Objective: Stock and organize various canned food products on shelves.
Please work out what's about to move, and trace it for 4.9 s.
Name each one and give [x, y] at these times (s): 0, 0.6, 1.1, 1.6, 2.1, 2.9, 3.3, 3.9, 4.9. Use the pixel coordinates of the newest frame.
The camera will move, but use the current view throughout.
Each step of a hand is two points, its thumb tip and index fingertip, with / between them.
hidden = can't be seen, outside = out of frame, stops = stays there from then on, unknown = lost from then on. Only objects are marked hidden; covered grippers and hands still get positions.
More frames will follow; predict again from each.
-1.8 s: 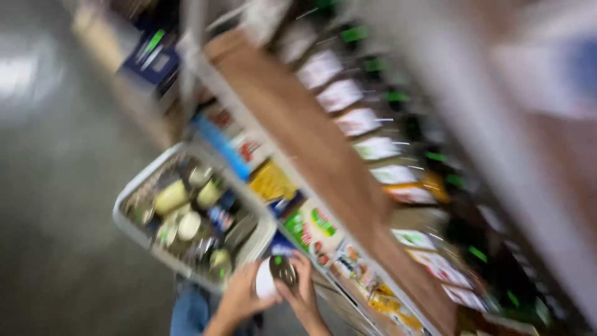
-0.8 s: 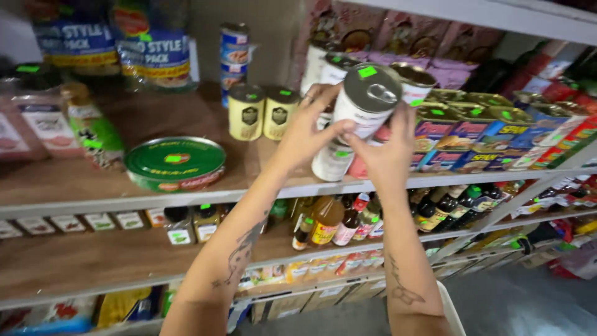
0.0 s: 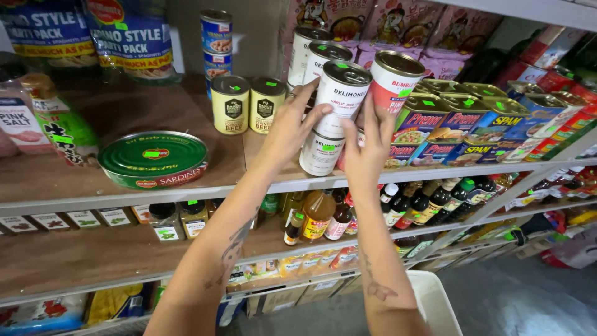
left hand: [331, 107]/[320, 78] [327, 138]/[306, 114] [329, 153]/[307, 126] [331, 154]/[306, 126] [324, 169]/[299, 128] [323, 170]/[300, 136] [323, 170]/[301, 136] [269, 111]/[256, 87] [238, 113]/[207, 73]
right hand: [338, 126]/[368, 97] [339, 148]/[354, 133] [332, 155]/[346, 148] [394, 143]/[423, 140] [383, 143]/[432, 124] [377, 150]/[430, 128] [377, 151]/[428, 128] [364, 158]/[382, 144] [257, 138]/[263, 112]

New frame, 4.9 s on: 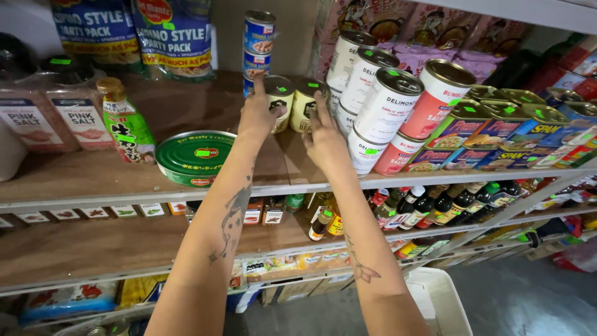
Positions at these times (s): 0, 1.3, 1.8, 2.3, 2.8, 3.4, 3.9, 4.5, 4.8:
left hand: [284, 111]/[257, 72] [148, 123]/[96, 96] [146, 131]/[85, 97] [146, 131]/[82, 103] [253, 242]/[241, 243] [281, 100]/[263, 70] [272, 106]/[281, 78] [273, 106]/[272, 86] [240, 82]/[233, 83]
right hand: [306, 138]/[312, 112] [206, 166]/[202, 127] [211, 185]/[198, 147] [221, 169]/[215, 136] [292, 219]/[284, 215] [313, 113]/[311, 90] [311, 124]/[310, 93] [311, 126]/[312, 93] [314, 120]/[312, 91]

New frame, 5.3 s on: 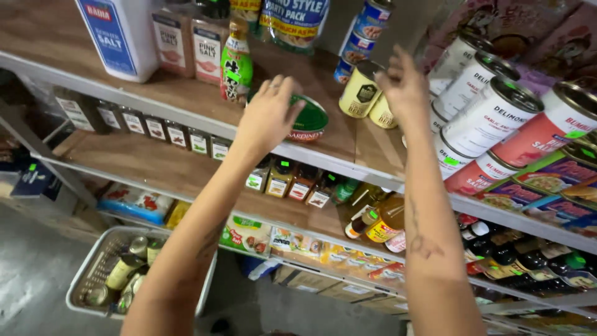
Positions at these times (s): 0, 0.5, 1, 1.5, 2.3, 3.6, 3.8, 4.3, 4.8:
yellow corned beef can: [361, 90] [361, 90] [361, 90] [361, 90] [379, 92] [366, 113] stops
yellow corned beef can: [383, 110] [383, 110] [383, 110] [383, 110] [404, 99] [400, 120] stops
stack of blue Vienna sausage cans: [362, 39] [371, 45] [359, 49] [376, 11] [338, 78] stops
yellow corned beef can: hidden hidden hidden hidden hidden hidden [141, 296] [141, 296] [146, 312]
white plastic basket of cans: [135, 273] [135, 273] [135, 273] [135, 273] [135, 273] [135, 273] [135, 273] [135, 273] [71, 298]
left hand: [303, 101]/[297, 90] [349, 29]/[342, 50] [350, 36]/[351, 53] [383, 27]/[369, 20] [381, 106]/[393, 66] [271, 207]/[277, 196] [181, 302]/[179, 303] outside outside
right hand: [381, 76]/[397, 46] [374, 48]/[376, 42] [365, 60]/[366, 52] [409, 50]/[419, 26] [400, 108]/[406, 74] [333, 238]/[322, 218] [251, 298]/[241, 289] [202, 319]/[197, 316] [161, 320]/[146, 305]

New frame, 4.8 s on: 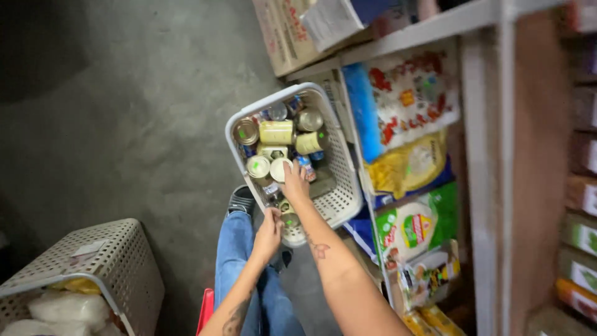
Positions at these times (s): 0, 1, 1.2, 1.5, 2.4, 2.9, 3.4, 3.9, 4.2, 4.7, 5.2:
yellow corned beef can: [281, 170] [374, 275] outside outside outside outside outside outside hidden hidden hidden
white plastic basket of cans: [294, 163] [323, 164] [323, 164] [323, 164] [323, 164] [323, 164] [323, 164] [323, 164] [323, 164] [323, 164] [271, 160]
left hand: [279, 219]/[278, 217] [367, 297]/[379, 248] outside unknown
right hand: [282, 187]/[284, 162] [361, 274]/[374, 250] outside unknown

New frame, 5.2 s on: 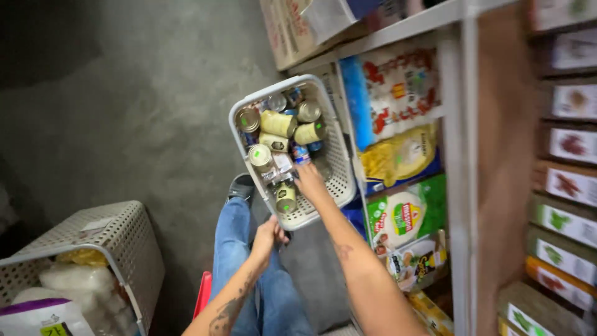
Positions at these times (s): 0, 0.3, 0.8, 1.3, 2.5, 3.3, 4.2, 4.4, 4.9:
yellow corned beef can: [260, 158] [261, 157] [299, 187] outside outside outside outside outside outside
white plastic basket of cans: [292, 152] [305, 149] stops
left hand: [275, 221]/[281, 233] [265, 238]/[269, 235] [275, 228]/[280, 205] [406, 329]/[453, 304] outside outside outside outside outside
right hand: [295, 182]/[295, 164] [268, 171]/[254, 153] [297, 200]/[310, 173] outside outside outside outside outside outside

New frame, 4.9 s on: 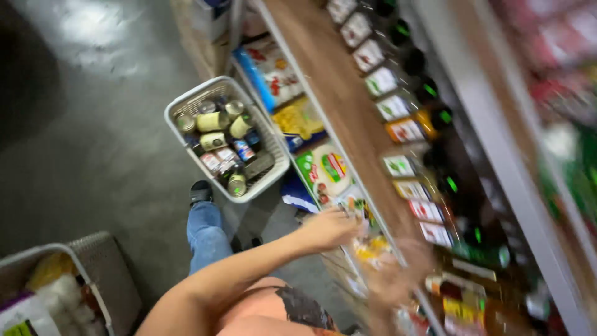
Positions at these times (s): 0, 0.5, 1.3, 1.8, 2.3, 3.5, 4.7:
yellow corned beef can: [212, 121] [212, 121] [197, 136] [201, 176] [197, 165] [507, 314] outside
white plastic basket of cans: [227, 139] [205, 141] [202, 141] [213, 139] stops
left hand: [354, 246]/[359, 237] [211, 195]/[204, 203] [199, 171]/[199, 176] [200, 165]/[195, 174] [186, 156]/[204, 160] outside/[577, 306] [591, 287]/outside
right hand: [382, 257]/[397, 242] [233, 181]/[231, 171] [200, 145]/[204, 124] [209, 180]/[215, 172] [210, 141]/[199, 150] outside outside

